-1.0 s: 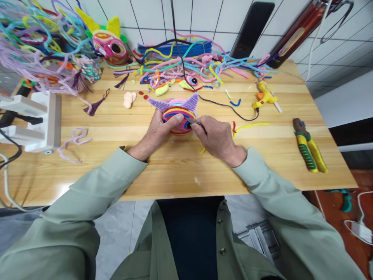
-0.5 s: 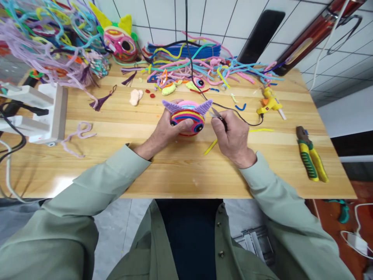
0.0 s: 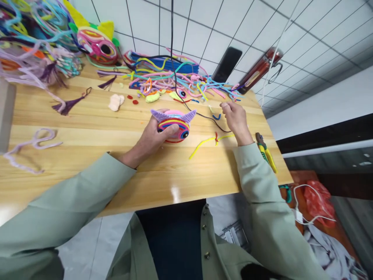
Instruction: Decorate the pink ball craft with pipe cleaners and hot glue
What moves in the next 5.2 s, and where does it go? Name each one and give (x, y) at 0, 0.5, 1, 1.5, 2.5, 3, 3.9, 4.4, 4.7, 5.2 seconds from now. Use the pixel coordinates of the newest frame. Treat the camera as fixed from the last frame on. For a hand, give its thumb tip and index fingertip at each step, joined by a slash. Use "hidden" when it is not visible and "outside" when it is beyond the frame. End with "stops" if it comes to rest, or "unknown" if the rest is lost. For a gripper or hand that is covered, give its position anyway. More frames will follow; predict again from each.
small metal thread snips: (216, 113) (224, 106) stops
left hand: (179, 125)/(171, 112) (178, 124)/(174, 114) (179, 125)/(173, 113) (180, 126)/(173, 113) (170, 123)/(172, 113) (168, 125)/(172, 111) (169, 125)/(172, 112) (173, 125)/(173, 112) stops
right hand: (223, 101)/(219, 110) (233, 91)/(225, 99) unknown

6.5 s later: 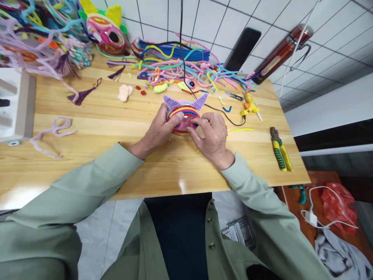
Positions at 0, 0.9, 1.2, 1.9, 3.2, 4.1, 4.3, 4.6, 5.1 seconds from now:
left hand: (182, 113)/(179, 109) (183, 114)/(179, 109) (184, 113)/(179, 110) (183, 113)/(179, 112) (184, 121)/(178, 102) (184, 115)/(184, 104) (180, 114)/(185, 103) (183, 115)/(184, 105) (187, 126)/(180, 101)
right hand: (186, 126)/(188, 123) (190, 124)/(189, 125) (190, 125)/(189, 125) (189, 125)/(189, 126) (195, 121)/(199, 104) (184, 129)/(194, 104) (185, 129)/(193, 103) (185, 129)/(193, 104) (191, 122)/(193, 102)

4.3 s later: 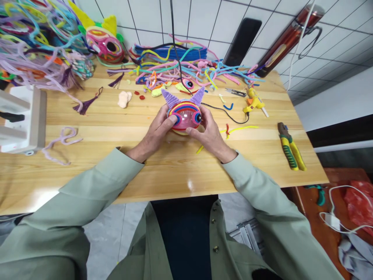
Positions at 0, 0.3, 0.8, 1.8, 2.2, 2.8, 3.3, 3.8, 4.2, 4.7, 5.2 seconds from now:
pink ball craft with purple ears: (185, 117) (185, 117) (183, 115) (183, 116) (182, 117) (181, 117) (184, 98) (184, 98) (184, 98) (187, 100) (181, 100)
left hand: (176, 116)/(181, 104) (179, 117)/(181, 106) (184, 128)/(177, 102) (183, 126)/(176, 105) (183, 126)/(175, 106) (184, 125)/(175, 106) (169, 111)/(162, 103) (175, 110)/(170, 112) (168, 87)/(159, 85) (188, 96)/(180, 85) (175, 109)/(177, 94)
right hand: (183, 131)/(191, 104) (183, 131)/(191, 104) (188, 123)/(191, 102) (186, 124)/(190, 105) (194, 118)/(193, 104) (209, 106)/(207, 113) (210, 104)/(209, 112) (228, 106)/(227, 106) (206, 91)/(208, 101) (197, 94)/(197, 107) (179, 115)/(199, 84)

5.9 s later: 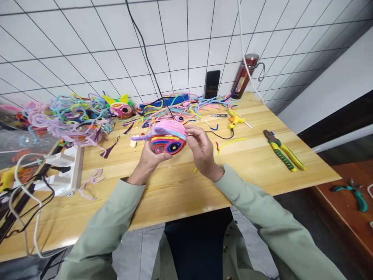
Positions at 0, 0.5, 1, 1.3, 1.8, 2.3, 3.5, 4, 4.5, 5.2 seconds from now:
pink ball craft with purple ears: (168, 138) (169, 150) (170, 149) (171, 146) (174, 145) (176, 143) stops
left hand: (172, 155)/(162, 133) (183, 168)/(150, 138) (184, 165)/(152, 137) (184, 165)/(157, 135) (185, 155)/(171, 135) (186, 151)/(172, 137) unknown
right hand: (188, 136)/(183, 131) (190, 143)/(183, 139) (194, 147)/(181, 124) (186, 160)/(173, 125) (170, 154)/(174, 128) (183, 132)/(177, 129) (182, 136)/(178, 131) (182, 135)/(178, 132) (182, 136)/(178, 129) (194, 127)/(189, 124)

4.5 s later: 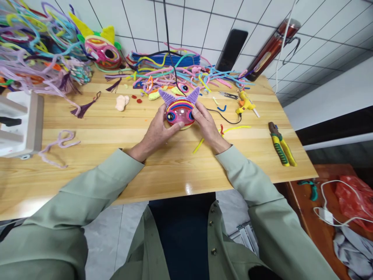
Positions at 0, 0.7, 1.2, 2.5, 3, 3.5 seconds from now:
left hand: (186, 125)/(175, 105) (152, 107)/(162, 97) (131, 95)/(150, 102) (156, 102)/(160, 110) (160, 108)/(163, 111) (161, 110)/(164, 112)
right hand: (191, 108)/(184, 99) (207, 100)/(196, 96) (239, 92)/(226, 112) (253, 97)/(237, 111) (228, 107)/(219, 106) (194, 125)/(188, 111)

